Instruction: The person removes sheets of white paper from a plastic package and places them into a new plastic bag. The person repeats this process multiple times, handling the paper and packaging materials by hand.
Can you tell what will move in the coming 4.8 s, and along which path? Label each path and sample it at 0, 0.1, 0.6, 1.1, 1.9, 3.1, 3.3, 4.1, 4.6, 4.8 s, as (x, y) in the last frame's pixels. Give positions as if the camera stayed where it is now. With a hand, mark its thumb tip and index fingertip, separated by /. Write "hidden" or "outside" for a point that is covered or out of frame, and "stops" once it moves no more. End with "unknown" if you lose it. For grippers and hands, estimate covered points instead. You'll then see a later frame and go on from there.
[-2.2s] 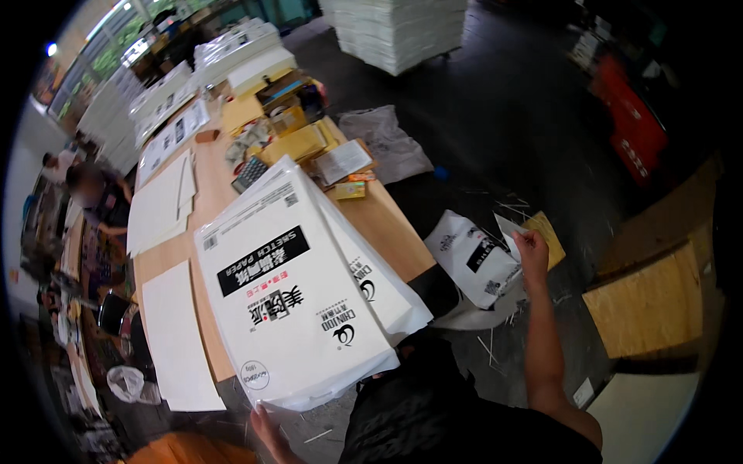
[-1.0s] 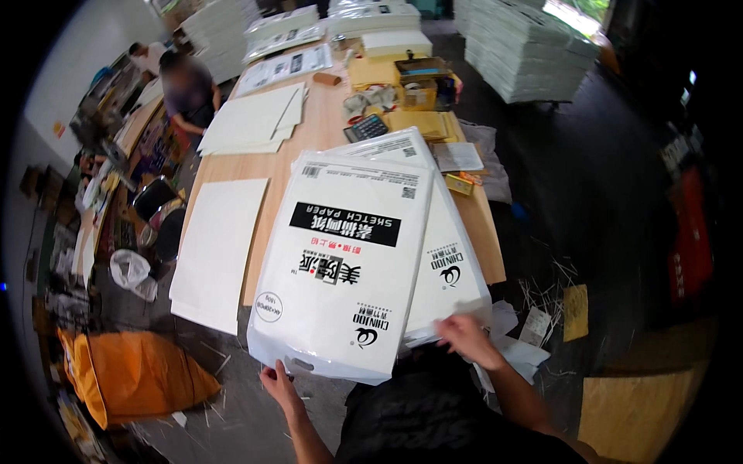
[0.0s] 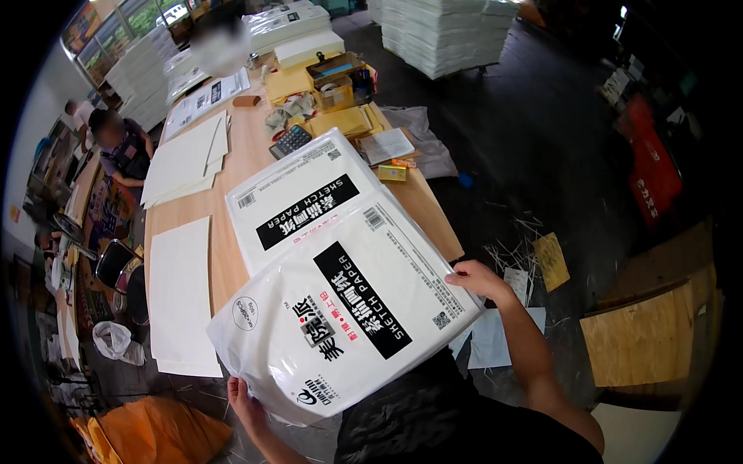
white plastic sketch paper bag: (342, 311) (345, 308) (340, 308) (339, 311) (341, 307) hidden hidden (482, 357) (479, 364) (473, 367)
stack of white paper sheets: hidden hidden hidden hidden hidden (303, 332) (306, 330) (323, 330) (337, 323) (328, 328)
left hand: (241, 379)/(239, 372) (240, 379)/(230, 367) (261, 399)/(252, 393) (264, 400)/(277, 401) (268, 372)/(275, 362) (233, 387)/(232, 382) (239, 385)/(239, 379) (252, 408)/(240, 388) (275, 422)/(272, 402) (256, 410)/(250, 396)
right hand: (447, 278)/(452, 279) (453, 280)/(459, 284) (464, 275)/(472, 282) (471, 270)/(478, 279) (466, 264)/(465, 273) unknown

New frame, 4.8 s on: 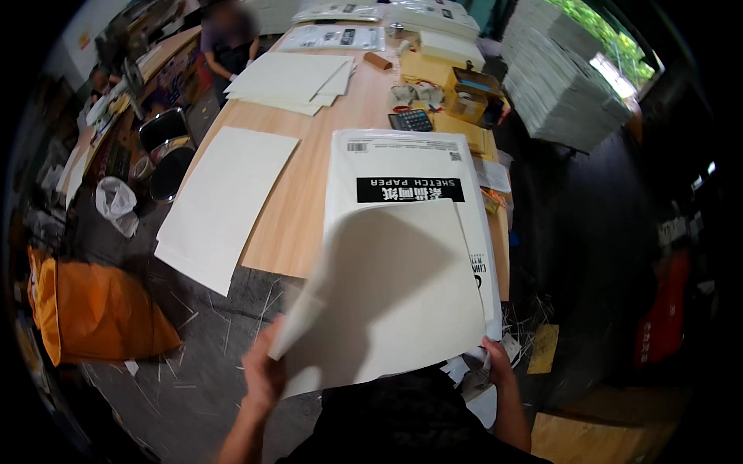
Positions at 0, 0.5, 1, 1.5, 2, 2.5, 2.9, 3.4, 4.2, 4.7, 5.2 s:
white plastic sketch paper bag: (476, 389) (468, 378) (473, 386) (450, 378) (407, 375) (406, 379) (411, 380) (419, 374) (429, 366) (434, 371) (438, 375)
stack of white paper sheets: (389, 296) (371, 295) (404, 293) (399, 288) (374, 297) (368, 306) (369, 306) (365, 306) (326, 305) (187, 193) (221, 201)
left hand: (279, 343)/(283, 326) (254, 313)/(264, 308) (270, 318)/(288, 313) (264, 333)/(283, 326) (233, 283)/(242, 276) (219, 273)/(245, 267) (240, 269)/(248, 266) (218, 291)/(251, 277) (252, 369)/(245, 353) (170, 277)/(167, 268) (199, 266)/(196, 262)
right hand: (484, 340)/(473, 341) (481, 350)/(482, 353) (402, 341)/(383, 350) (378, 344)/(377, 359) (406, 349)/(400, 364) (415, 354)/(408, 368) (415, 355)/(408, 370) (414, 356)/(408, 376) (424, 361)/(424, 375) (437, 366)/(434, 362) (425, 393)/(442, 388)

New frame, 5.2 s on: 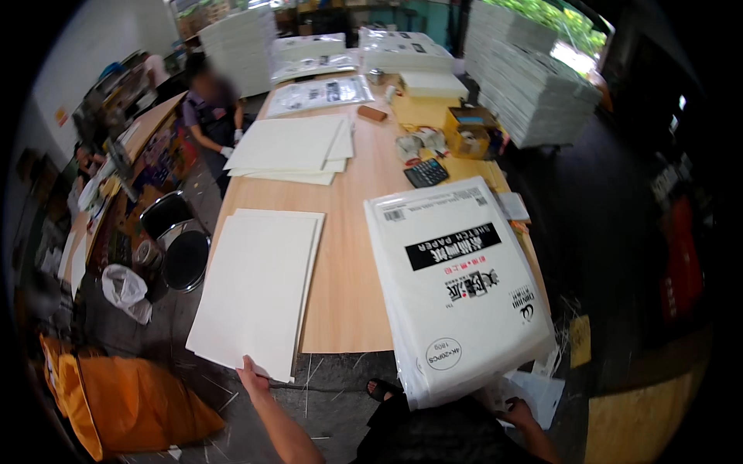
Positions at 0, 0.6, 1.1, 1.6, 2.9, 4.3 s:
white plastic sketch paper bag: (502, 394) (542, 382) (544, 381) (574, 415) stops
white plastic sketch paper bag: (462, 284) (462, 284) (462, 284) (467, 288) (456, 299) (439, 317)
left hand: (245, 356)/(240, 353) (236, 365)/(236, 361) (320, 377)/(323, 378) (403, 388)/(387, 380) (426, 386)/(420, 372) (356, 389)/(355, 383)
right hand: (497, 413)/(508, 404) (551, 404)/(549, 403) (528, 390)/(528, 388) (539, 332)/(543, 334) (497, 385)/(499, 385) (529, 278)/(530, 280)

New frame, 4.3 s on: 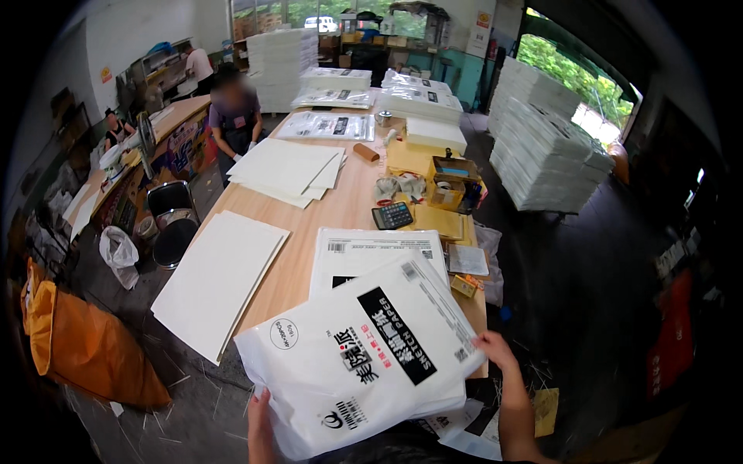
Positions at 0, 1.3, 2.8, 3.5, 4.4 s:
white plastic sketch paper bag: (366, 354) (369, 360) (425, 432) (427, 423) (416, 419)
stack of white paper sheets: hidden hidden (358, 346) (361, 332) (383, 367)
left hand: (266, 389)/(270, 385) (294, 380)/(304, 375) (259, 373)/(271, 376) (276, 385)/(293, 387) (274, 414)/(278, 404)
right hand: (474, 341)/(476, 344) (471, 342)/(467, 346) (391, 410)/(380, 398) (379, 406)/(375, 377) (456, 396)/(451, 406)

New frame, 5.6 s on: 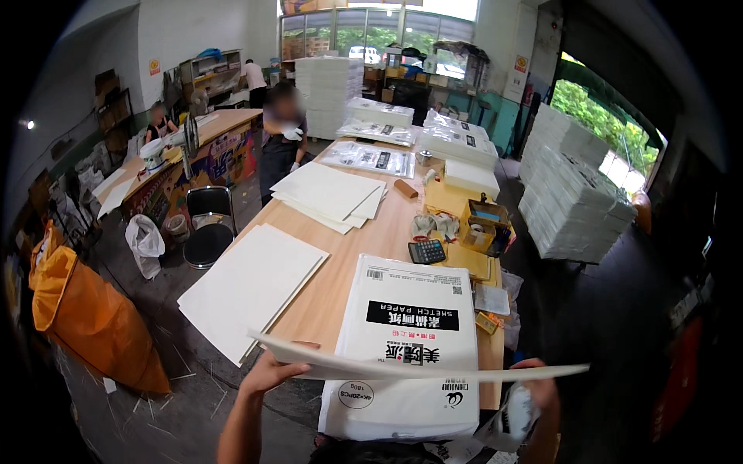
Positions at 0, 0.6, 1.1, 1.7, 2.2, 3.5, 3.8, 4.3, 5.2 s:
white plastic sketch paper bag: (511, 418) (501, 423) (494, 430) (494, 441) (481, 449) outside outside outside outside
stack of white paper sheets: (418, 369) (408, 353) (409, 334) (400, 342) (386, 379) (253, 289) stops
plastic package of sketch paper: (406, 336) (406, 336) (406, 336) (406, 336) (406, 336) (406, 336) (406, 336) (406, 336) (405, 363)
left hand: (305, 370)/(311, 356) (311, 358)/(309, 340) (307, 359)/(309, 344) (300, 370)/(307, 367) (309, 394)/(317, 384) (209, 328)/(214, 322) (199, 325)/(199, 322) (269, 365)/(274, 369) (303, 403)/(304, 400)
right hand: (524, 375)/(523, 366) (503, 379)/(508, 369) (500, 384)/(503, 372) (506, 388)/(501, 380) (490, 388)/(487, 391) (584, 459)/(591, 446) unknown

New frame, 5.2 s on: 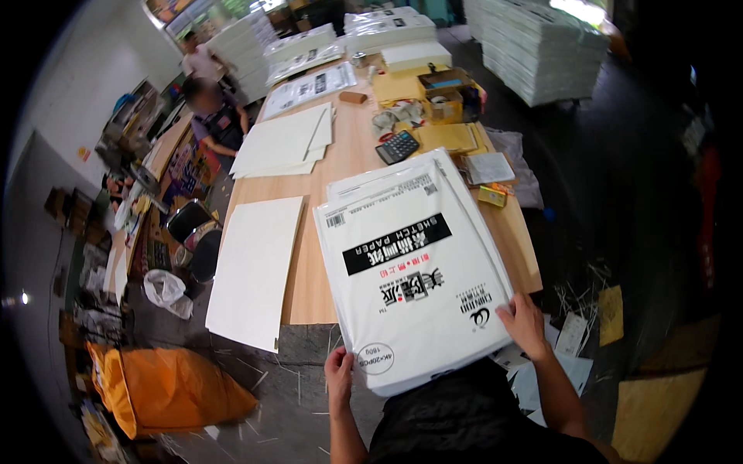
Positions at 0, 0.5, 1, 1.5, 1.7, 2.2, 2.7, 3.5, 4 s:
plastic package of sketch paper: (412, 278) (388, 278) (387, 275) (405, 275) (419, 267) (445, 241) (410, 285) (275, 151) (282, 124)
left hand: (350, 353)/(350, 349) (359, 320)/(359, 313) (382, 321)/(384, 313) (380, 319)/(372, 305) (452, 312)/(410, 277) (499, 315)/(470, 271) (375, 369)/(377, 355) (326, 389)/(328, 387) (350, 365)/(353, 362)
right hand: (501, 312)/(514, 306) (468, 331)/(467, 303) (436, 362)/(430, 334) (503, 302)/(500, 289) (495, 312)/(492, 300) (496, 318)/(488, 307) (502, 318)/(495, 307) (341, 166)/(337, 159) (409, 227)/(409, 218)

